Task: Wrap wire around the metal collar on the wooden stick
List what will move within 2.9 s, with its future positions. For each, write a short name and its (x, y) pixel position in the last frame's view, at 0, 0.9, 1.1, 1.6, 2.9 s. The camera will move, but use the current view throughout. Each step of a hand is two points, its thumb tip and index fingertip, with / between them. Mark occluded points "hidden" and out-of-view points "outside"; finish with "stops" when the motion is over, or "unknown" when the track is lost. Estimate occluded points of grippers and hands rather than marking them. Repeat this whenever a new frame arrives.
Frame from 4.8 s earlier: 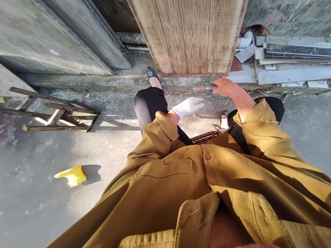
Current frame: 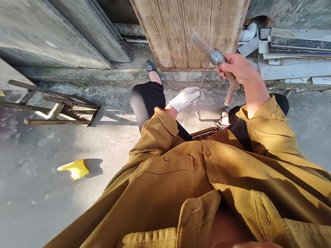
bent wooden stick with thick wire coil: (219, 61) (214, 67) (223, 60) (211, 107) (214, 69)
straight reddish-brown stick: (199, 116) (199, 114) (196, 111) (189, 109) (193, 112)
right hand: (217, 72)/(219, 71) (209, 77)/(207, 77) (216, 66)/(217, 67) (218, 107)/(215, 107) (211, 80)/(213, 78)

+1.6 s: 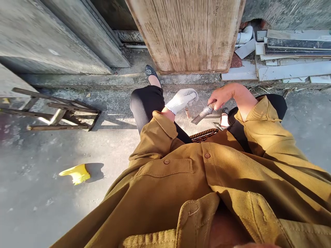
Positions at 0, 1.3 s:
bent wooden stick with thick wire coil: (210, 109) (211, 72)
right hand: (217, 109)/(214, 109) (208, 82)/(211, 80)

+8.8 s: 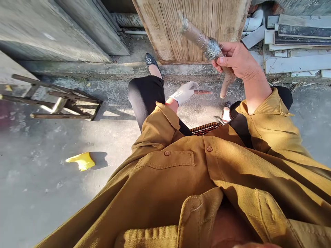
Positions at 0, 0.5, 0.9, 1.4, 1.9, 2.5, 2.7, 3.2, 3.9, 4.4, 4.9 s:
bent wooden stick with thick wire coil: hidden (227, 52) (202, 99) (195, 139) stops
straight reddish-brown stick: (201, 92) (175, 65) (184, 59) (202, 95) (207, 91) (204, 108) (207, 89) (210, 110) (211, 90) (205, 99) (211, 97)
left hand: (193, 95)/(198, 89) (169, 78)/(168, 74) (174, 81)/(175, 75) (188, 101)/(196, 97) (200, 103)/(201, 104) (197, 101)/(199, 103) (204, 106)/(206, 108) (199, 102)/(200, 104) (202, 109)/(203, 112) (201, 102)/(199, 105) (199, 103)/(200, 102)
right hand: (215, 63)/(215, 60) (225, 52)/(227, 54) (208, 83)/(209, 80) (206, 96)/(202, 91) (200, 88)/(200, 92) (204, 110)/(204, 111) (205, 93)/(207, 96) (208, 114)/(208, 115) (210, 95)/(210, 93) (207, 104)/(205, 103) (210, 101)/(210, 99)

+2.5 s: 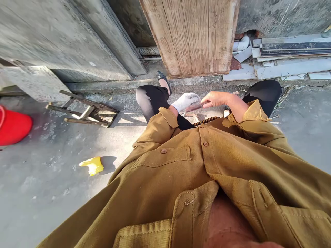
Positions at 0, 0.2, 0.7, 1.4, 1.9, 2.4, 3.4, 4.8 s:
straight reddish-brown stick: (204, 105) (205, 89) (210, 108) (210, 92) (204, 98) (210, 98) (213, 94) (209, 91)
left hand: (198, 100)/(200, 102) (204, 104)/(206, 106) (200, 102)/(201, 104) (203, 108)/(204, 111) (201, 101)/(200, 104) (200, 102)/(201, 103) (200, 101)/(201, 103) (200, 105)/(202, 108)
right hand: (204, 106)/(204, 108) (204, 92)/(206, 96) (209, 112)/(209, 112) (209, 96)/(209, 95) (207, 101)/(205, 102) (210, 101)/(210, 100) (214, 97)/(214, 96) (207, 91)/(208, 96)

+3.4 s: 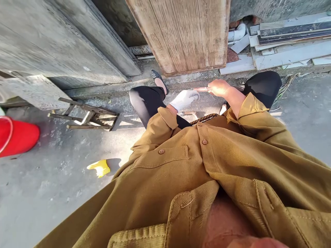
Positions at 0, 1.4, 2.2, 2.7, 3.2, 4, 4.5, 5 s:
straight reddish-brown stick: (210, 90) (206, 87) (202, 90) (204, 96) (206, 85) (203, 101) (209, 92) (207, 89)
right hand: (211, 93)/(211, 92) (204, 87)/(204, 92) (202, 93)/(203, 96) (207, 98)/(208, 99) (204, 88)/(205, 91) (206, 102)/(207, 105) (209, 93)/(211, 95) (203, 93)/(208, 97)

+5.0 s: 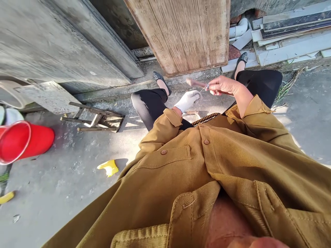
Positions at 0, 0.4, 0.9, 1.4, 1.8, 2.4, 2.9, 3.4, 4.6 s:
straight reddish-brown stick: (209, 87) (213, 87) (207, 101) (212, 93) (209, 100) (210, 101) (208, 89) (213, 104) (209, 86)
left hand: (200, 97)/(202, 100) (201, 103)/(203, 105) (196, 100)/(199, 102) (201, 104)/(203, 106) (197, 100)/(199, 103) (202, 105)/(203, 107) (201, 103)/(202, 106) stops
right hand: (205, 91)/(209, 95) (211, 90)/(214, 94) (204, 102)/(210, 102) (210, 95)/(212, 97) (206, 103)/(210, 104) (212, 104)/(216, 104) (204, 93)/(208, 97) (213, 108)/(218, 107) (203, 91)/(208, 94)

